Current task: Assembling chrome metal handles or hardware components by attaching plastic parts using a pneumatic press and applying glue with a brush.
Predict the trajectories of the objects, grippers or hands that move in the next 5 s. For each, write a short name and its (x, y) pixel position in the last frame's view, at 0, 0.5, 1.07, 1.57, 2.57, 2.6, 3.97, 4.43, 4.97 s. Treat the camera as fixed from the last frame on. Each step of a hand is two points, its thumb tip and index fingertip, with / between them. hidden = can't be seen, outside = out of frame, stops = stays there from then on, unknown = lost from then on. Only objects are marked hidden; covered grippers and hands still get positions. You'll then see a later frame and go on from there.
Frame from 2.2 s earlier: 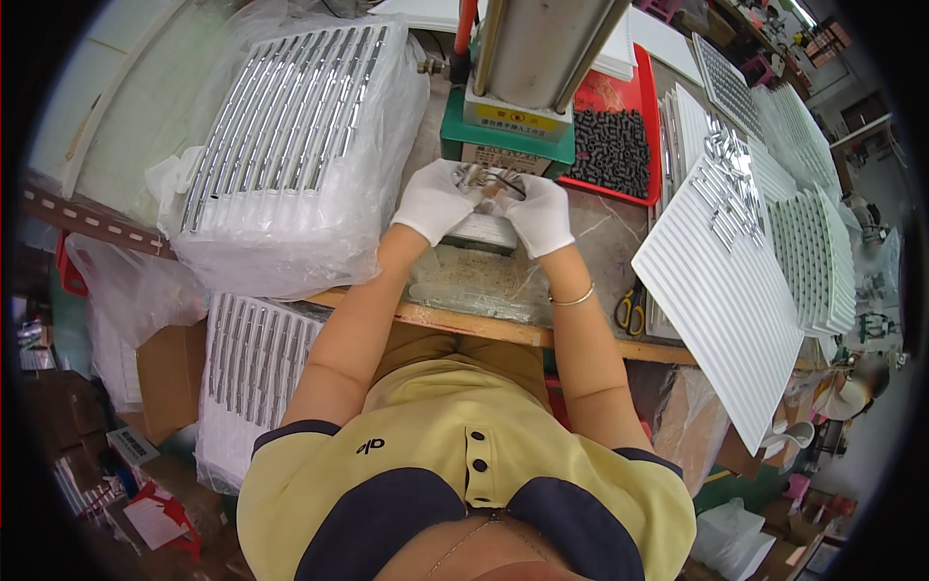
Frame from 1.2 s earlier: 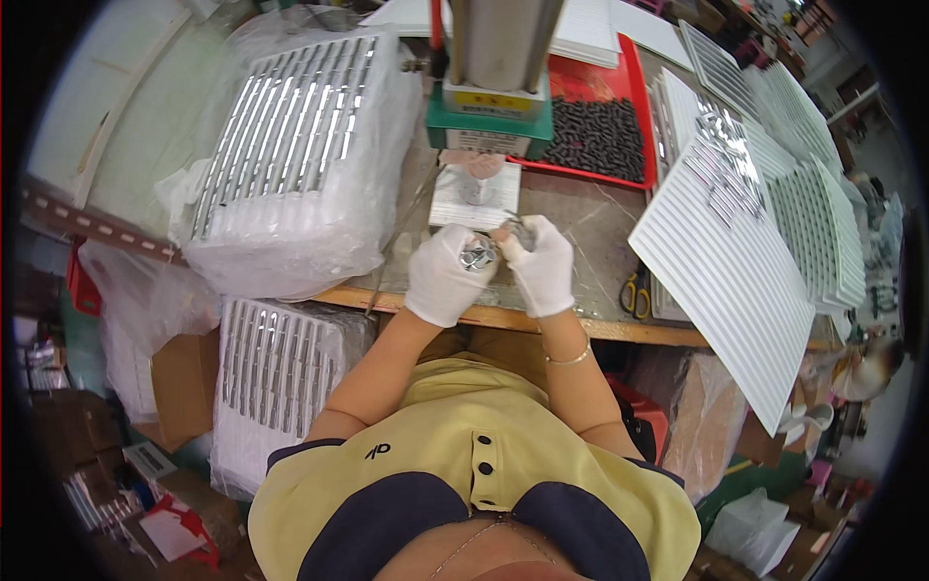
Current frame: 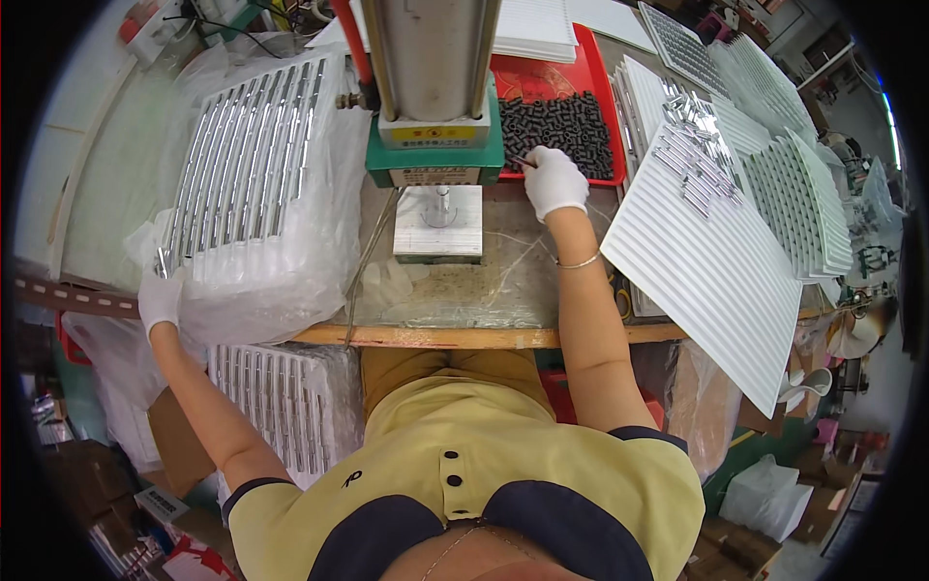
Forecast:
bunch of chrome tubes: (163, 263) (154, 294) (433, 242) (439, 241) (463, 261) (464, 262) (483, 272) (484, 257) (448, 265)
metal tweezers: (524, 161) (499, 158) (511, 171) (515, 244) (511, 272) (511, 272) (698, 194) (625, 218) (491, 250)
black plastic insert: hidden hidden hidden (487, 245) (482, 271) (482, 270) (506, 266) (510, 251) hidden
short chrome sleeve: hidden hidden hidden hidden hidden hidden (693, 197) (637, 213) (482, 240)
left hand: (180, 270)/(162, 263) (163, 286)/(160, 274) (450, 257)/(439, 245) (460, 242)/(461, 230) (465, 248)/(475, 248) (464, 247)/(475, 249) (503, 292)/(498, 274) (504, 275)/(494, 261) (474, 280)/(460, 266)
right hand: (527, 166)/(533, 165) (501, 162)/(502, 157) (512, 173)/(510, 168) (536, 249)/(536, 239) (528, 281)/(529, 275) (526, 279)/(527, 274) (696, 204)/(705, 200) (635, 218)/(636, 213) (482, 263)/(489, 246)

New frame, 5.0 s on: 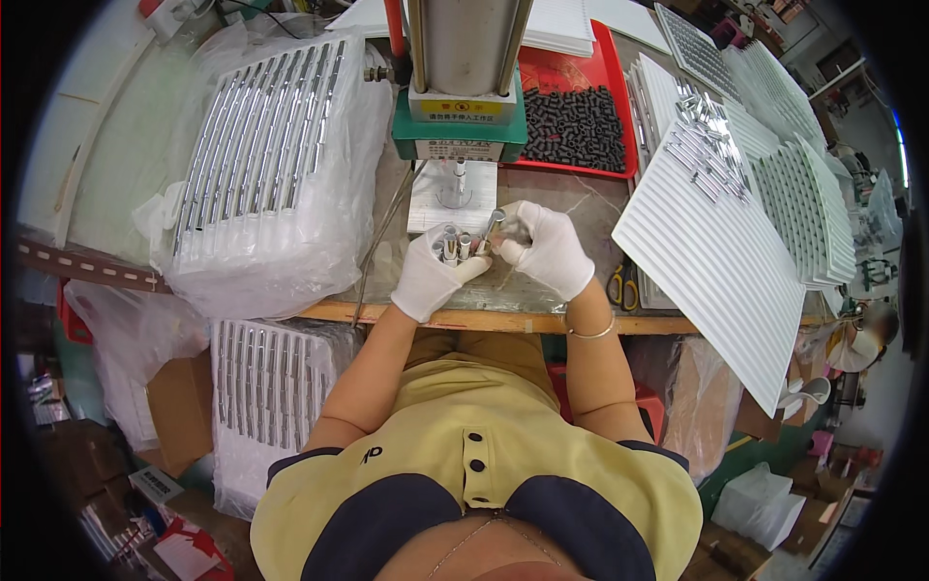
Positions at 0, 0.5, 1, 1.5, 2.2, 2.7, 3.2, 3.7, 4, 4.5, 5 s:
bunch of chrome tubes: (460, 247) (447, 171) (400, 221) (455, 261) (436, 315) (289, 483) (296, 463) (268, 449) (276, 471) (276, 466) hidden
metal tweezers: (504, 232) (489, 185) (465, 191) (505, 235) (479, 230) (552, 221) (549, 213) (547, 212) (545, 212) stops
short chrome sleeve: (495, 222) (481, 176) hidden hidden hidden hidden hidden hidden hidden hidden hidden
left hand: (485, 263)/(472, 248) (460, 189)/(437, 169) (427, 223)/(415, 211) (477, 274)/(451, 261) (461, 344)/(441, 318) (308, 489)/(296, 485) (318, 472)/(293, 463) (269, 445)/(253, 448) (290, 474)/(277, 475) (284, 465)/(275, 466) (264, 462)/(248, 455)
right hand: (495, 245)/(502, 229) (476, 192)/(485, 181) (459, 208)/(477, 183) (475, 246)/(484, 243) (485, 226)/(472, 253) (556, 208)/(531, 227) (549, 205)/(525, 221) (549, 209)/(524, 222) (549, 207)/(524, 222) (545, 207)/(522, 222) (541, 207)/(519, 222)

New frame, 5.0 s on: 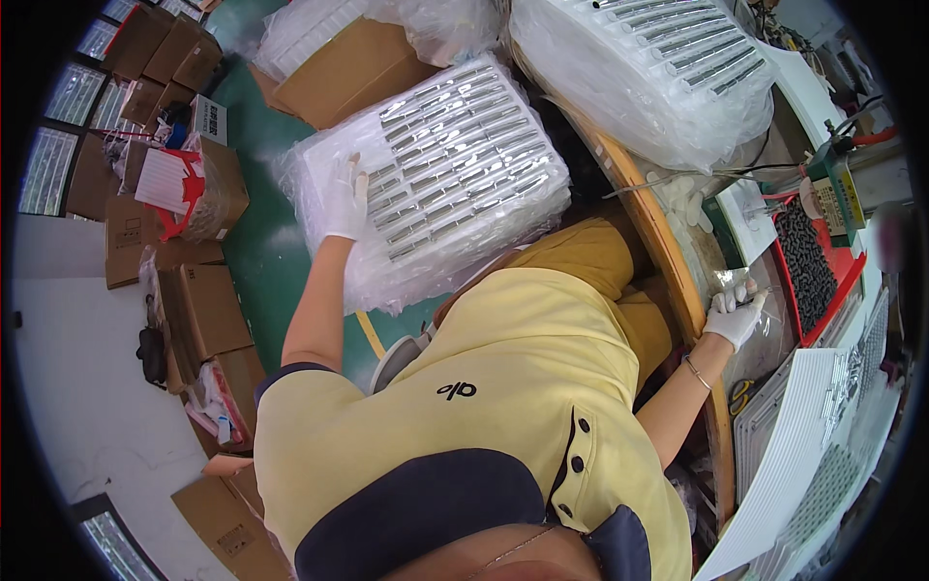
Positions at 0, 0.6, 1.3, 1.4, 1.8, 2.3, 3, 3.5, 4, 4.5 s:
metal tweezers: (765, 292) (765, 294) (730, 268) (732, 264) (730, 239) (727, 234) (745, 311) (743, 299) (731, 285) (746, 285)
left hand: (369, 179)/(363, 159) (355, 195)/(348, 176) (590, 172)/(600, 143) (638, 215)/(654, 194) (692, 266)/(718, 265) (691, 259)/(706, 257) (696, 259)/(688, 255) (697, 265)/(693, 261) (714, 265)/(707, 270) (715, 260)/(707, 265)
right hand: (767, 291)/(752, 282) (767, 294)/(752, 285) (741, 278)/(722, 268) (742, 270)/(717, 259) (732, 239)/(709, 237) (728, 234)/(702, 232) (742, 309)/(746, 310) (737, 301)/(733, 299) (731, 294)/(723, 294) (739, 296)/(729, 293)

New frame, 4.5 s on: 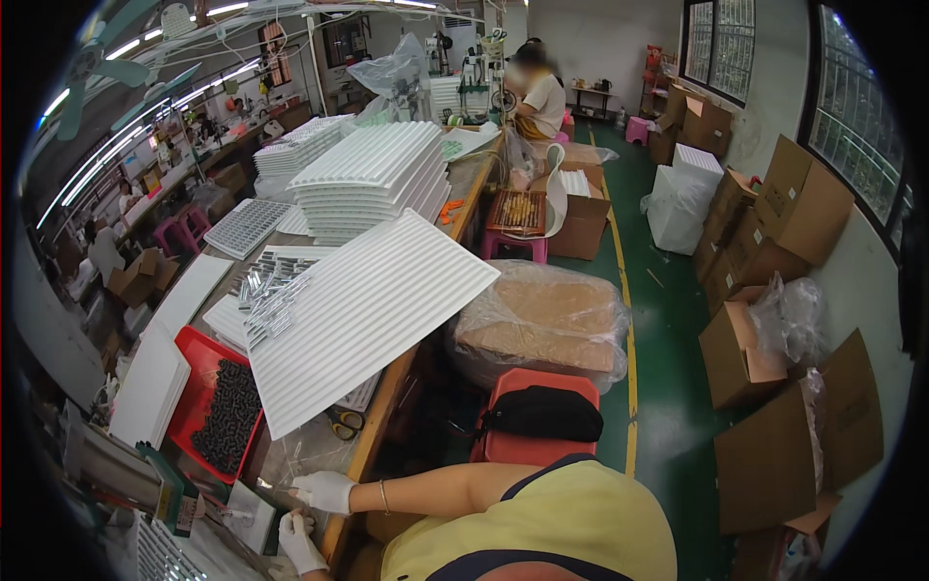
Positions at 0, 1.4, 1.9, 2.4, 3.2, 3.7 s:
metal tweezers: (285, 488) (290, 506) stops
right hand: (295, 493)/(301, 492) (303, 509)/(309, 504) stops

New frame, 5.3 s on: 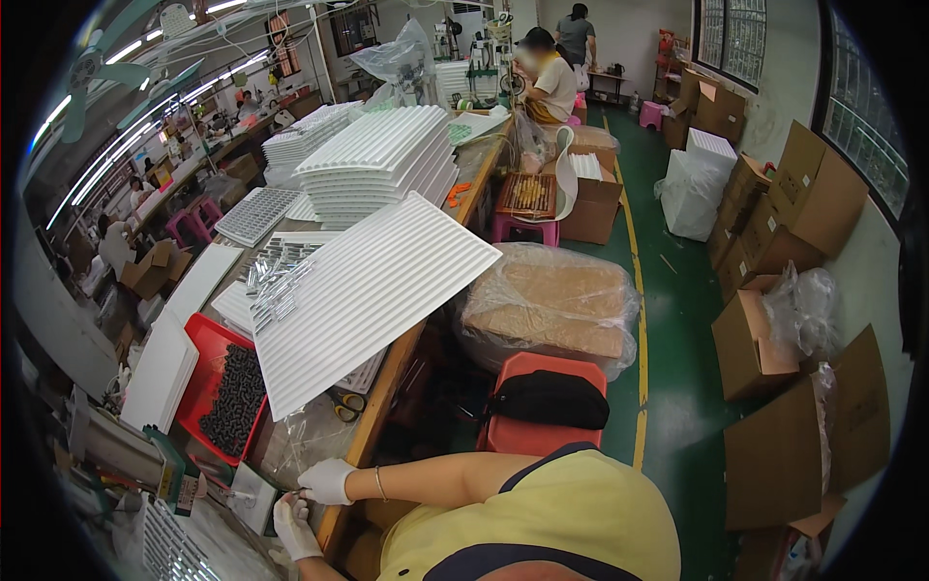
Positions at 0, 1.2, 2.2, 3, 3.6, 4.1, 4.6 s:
left hand: (280, 502)/(286, 497) (282, 503)/(287, 498) (284, 507)/(290, 501) (313, 506)/(317, 501) (326, 508)/(325, 500) stops

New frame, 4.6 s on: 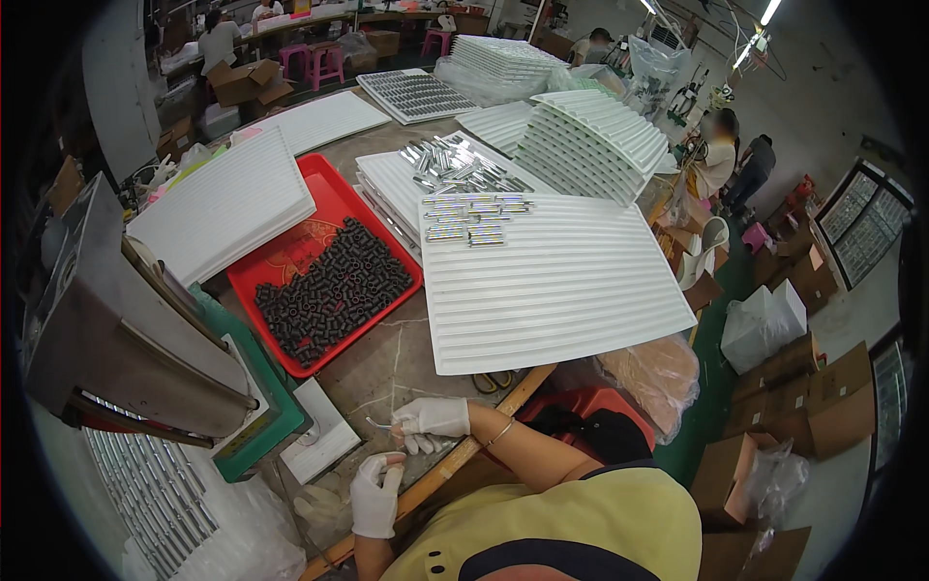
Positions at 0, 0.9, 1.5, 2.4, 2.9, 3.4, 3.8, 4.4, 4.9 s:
metal tweezers: (380, 424) (382, 432) (378, 363) (344, 335) (344, 330) (370, 407) (475, 264) (494, 222) (389, 450)
chrome tube: hidden hidden hidden (199, 514) (323, 488) (338, 431) (376, 430) (377, 431) (368, 463)
black plastic insert: hidden hidden hidden hidden hidden (346, 420) (385, 419) (386, 421) hidden
short chrome sleeve: hidden hidden hidden hidden hidden hidden hidden (484, 213) (381, 443)
left hand: (398, 470)/(401, 461) (390, 472)/(394, 464) (397, 484)/(393, 469) (210, 513)/(199, 514) (336, 493)/(324, 478) (353, 438)/(340, 426) (388, 435)/(380, 423) (390, 437)/(383, 421) (387, 464)/(376, 446)
right hand: (395, 430)/(403, 444) (393, 435)/(400, 445) (386, 370)/(387, 368) (353, 331)/(357, 324) (353, 323)/(357, 323) (385, 401)/(385, 400) (472, 277)/(472, 265) (488, 236)/(494, 228) (393, 457)/(382, 436)

